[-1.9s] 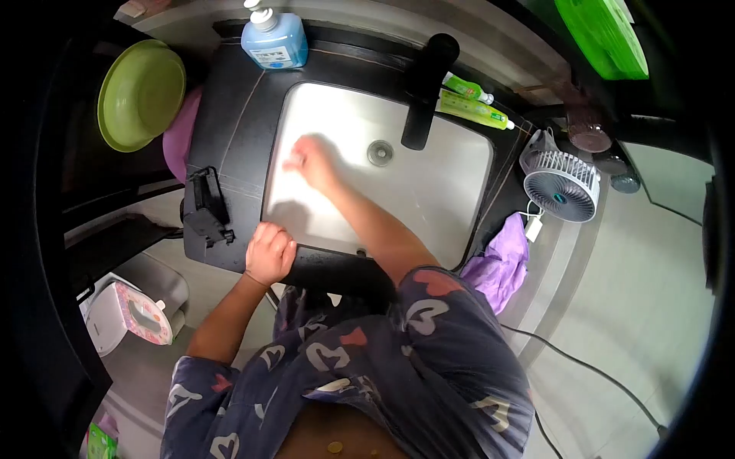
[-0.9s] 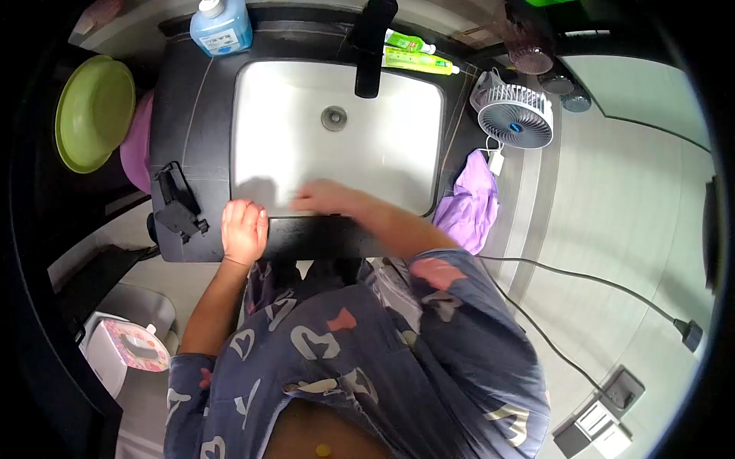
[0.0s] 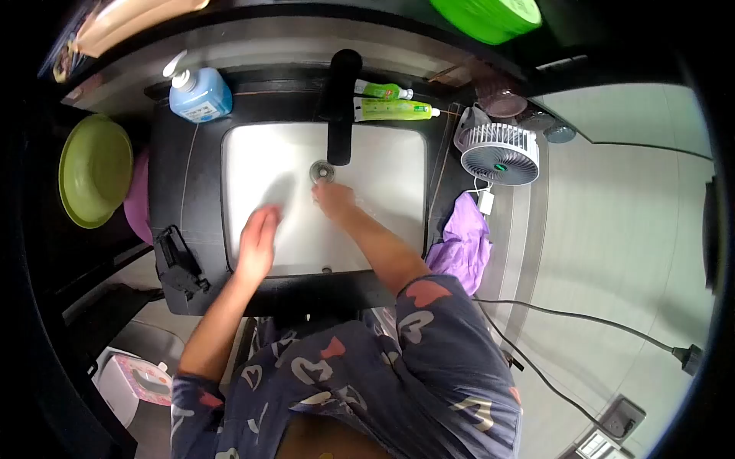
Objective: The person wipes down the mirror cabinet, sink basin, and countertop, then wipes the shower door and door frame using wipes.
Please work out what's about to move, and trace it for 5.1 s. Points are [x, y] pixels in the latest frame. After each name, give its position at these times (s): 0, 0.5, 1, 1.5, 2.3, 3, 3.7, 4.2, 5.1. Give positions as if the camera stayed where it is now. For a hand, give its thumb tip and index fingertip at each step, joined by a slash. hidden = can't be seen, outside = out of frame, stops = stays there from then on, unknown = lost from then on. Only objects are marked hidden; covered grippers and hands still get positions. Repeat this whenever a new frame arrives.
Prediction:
white wipe: [319, 189] [315, 168] [403, 142] [248, 133] [272, 178] [292, 169] [313, 161] [318, 180] [342, 194]
left hand: [273, 216]/[278, 213] [303, 96]/[313, 103] [234, 193]/[230, 198] [233, 196]/[229, 201] [230, 195]/[226, 201] [232, 194]/[228, 201] [236, 195]/[229, 199] [373, 139]/[366, 95] [131, 432]/[123, 420]
right hand: [313, 193]/[322, 193] [327, 144]/[315, 148] [391, 142]/[400, 136] [245, 147]/[242, 142] [270, 187]/[271, 184] [354, 201]/[362, 198] [321, 145]/[315, 147] [315, 152]/[314, 154] [338, 186]/[340, 197]

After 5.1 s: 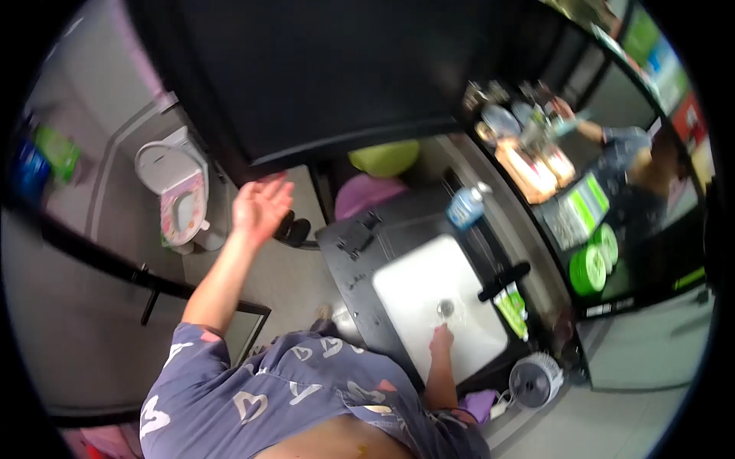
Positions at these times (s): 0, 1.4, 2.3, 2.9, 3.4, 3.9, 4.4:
white wipe: [442, 327] [293, 253] [263, 252] [283, 255] [298, 263] [300, 241] [411, 360]
black mirrored cabinet door: [327, 75] [457, 181] stops
left hand: [259, 184]/[273, 179] [291, 247]/[293, 246] [255, 258]/[266, 236] [272, 242]/[282, 231] [268, 246]/[277, 241] [266, 227]/[274, 206] [286, 292]/[297, 278]
right hand: [446, 322]/[439, 328] [291, 245]/[297, 239] [269, 259]/[268, 253] [308, 256]/[305, 251] [339, 249]/[340, 247] [356, 250]/[356, 249] [433, 328]/[435, 327]

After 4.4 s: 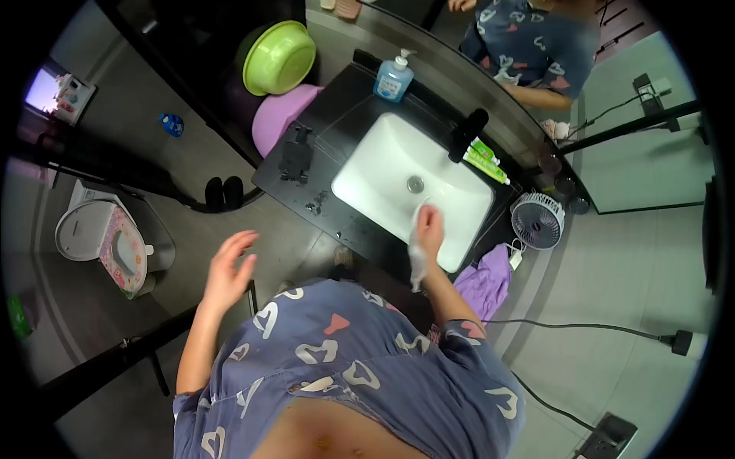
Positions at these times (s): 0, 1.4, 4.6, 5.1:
white wipe: [417, 252] [103, 401] hidden hidden
black-framed frosted glass door: [126, 407] outside hidden hidden
left hand: [253, 259]/[255, 237] [173, 386]/[156, 385] unknown
right hand: [421, 209]/[422, 207] [122, 401]/[94, 394] unknown

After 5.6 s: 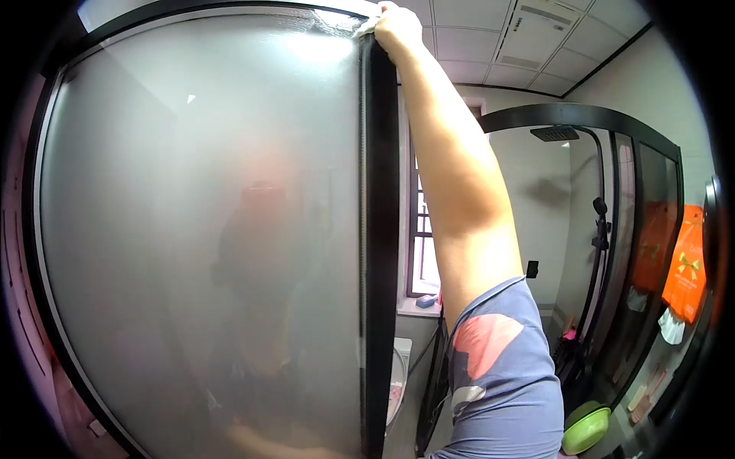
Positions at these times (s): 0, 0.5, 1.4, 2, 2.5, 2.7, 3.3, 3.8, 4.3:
white wipe: hidden hidden hidden [377, 405] [341, 118] [103, 150] hidden hidden hidden
black-framed frosted glass door: hidden [227, 325] [218, 307] [230, 353] [216, 347] [209, 346] [171, 364] [157, 346] [156, 347]

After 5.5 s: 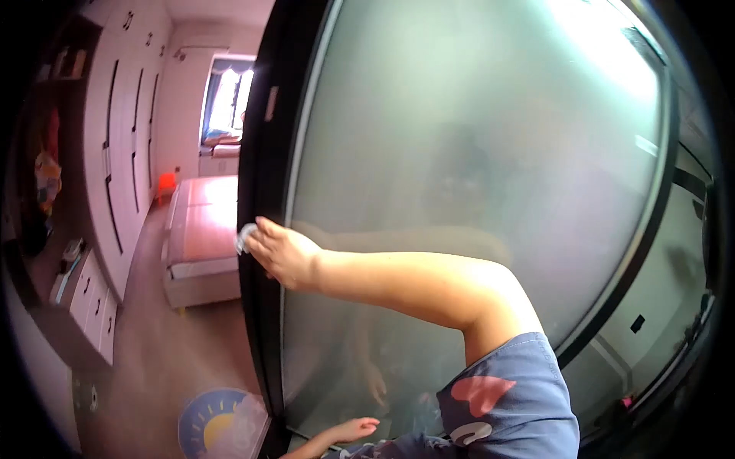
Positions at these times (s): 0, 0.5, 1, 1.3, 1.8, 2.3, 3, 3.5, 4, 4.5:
white wipe: [246, 239] [612, 48] [590, 89] [508, 214] [499, 257] [372, 111] [535, 51] [588, 98] [534, 247] [537, 191]
black-framed frosted glass door: [454, 218] [454, 218] [454, 218] [454, 218] [454, 218] [437, 213] [470, 191] [475, 187] [467, 214] [458, 260]
left hand: [375, 429]/[380, 423] [333, 432]/[338, 425] [345, 381]/[350, 369] [484, 245]/[476, 210] [457, 244]/[452, 234] [393, 98]/[366, 81] [557, 58]/[544, 48] [615, 110]/[605, 93] [545, 267]/[543, 250] [543, 218]/[537, 191]
right hand: [272, 274]/[253, 242] [565, 26]/[574, 23] [545, 28]/[545, 25] [531, 180]/[523, 168] [528, 247]/[523, 235] [569, 237]/[556, 228] [562, 239]/[549, 234] [560, 239]/[546, 234] stops

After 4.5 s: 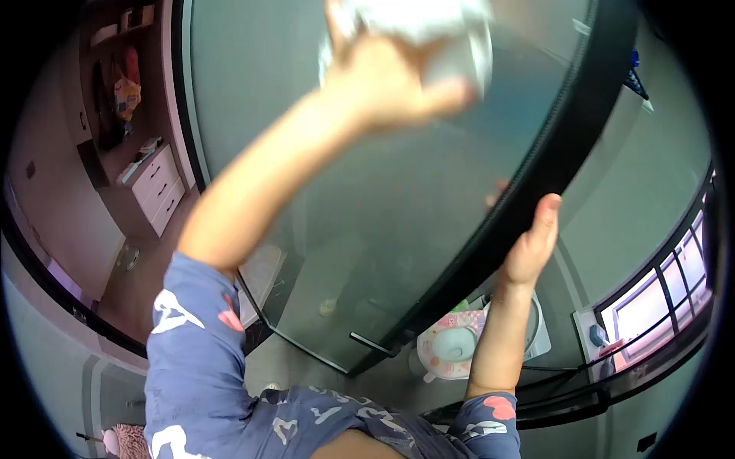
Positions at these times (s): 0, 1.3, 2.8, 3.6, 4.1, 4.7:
white wipe: [413, 32] [211, 103] [379, 293] [438, 266] [381, 372] [373, 398]
black-framed frosted glass door: [379, 184] [382, 183] [385, 202] [351, 275] [365, 308] [355, 339]
left hand: [458, 101]/[448, 43] [199, 81]/[199, 71] [409, 314]/[404, 286] [482, 329]/[471, 284] [399, 386]/[400, 373] [399, 415]/[393, 397]
right hand: [556, 198]/[518, 182] [593, 238]/[583, 213] [578, 235]/[534, 206] [590, 268]/[557, 223] [596, 322]/[575, 271] [558, 418]/[539, 348]

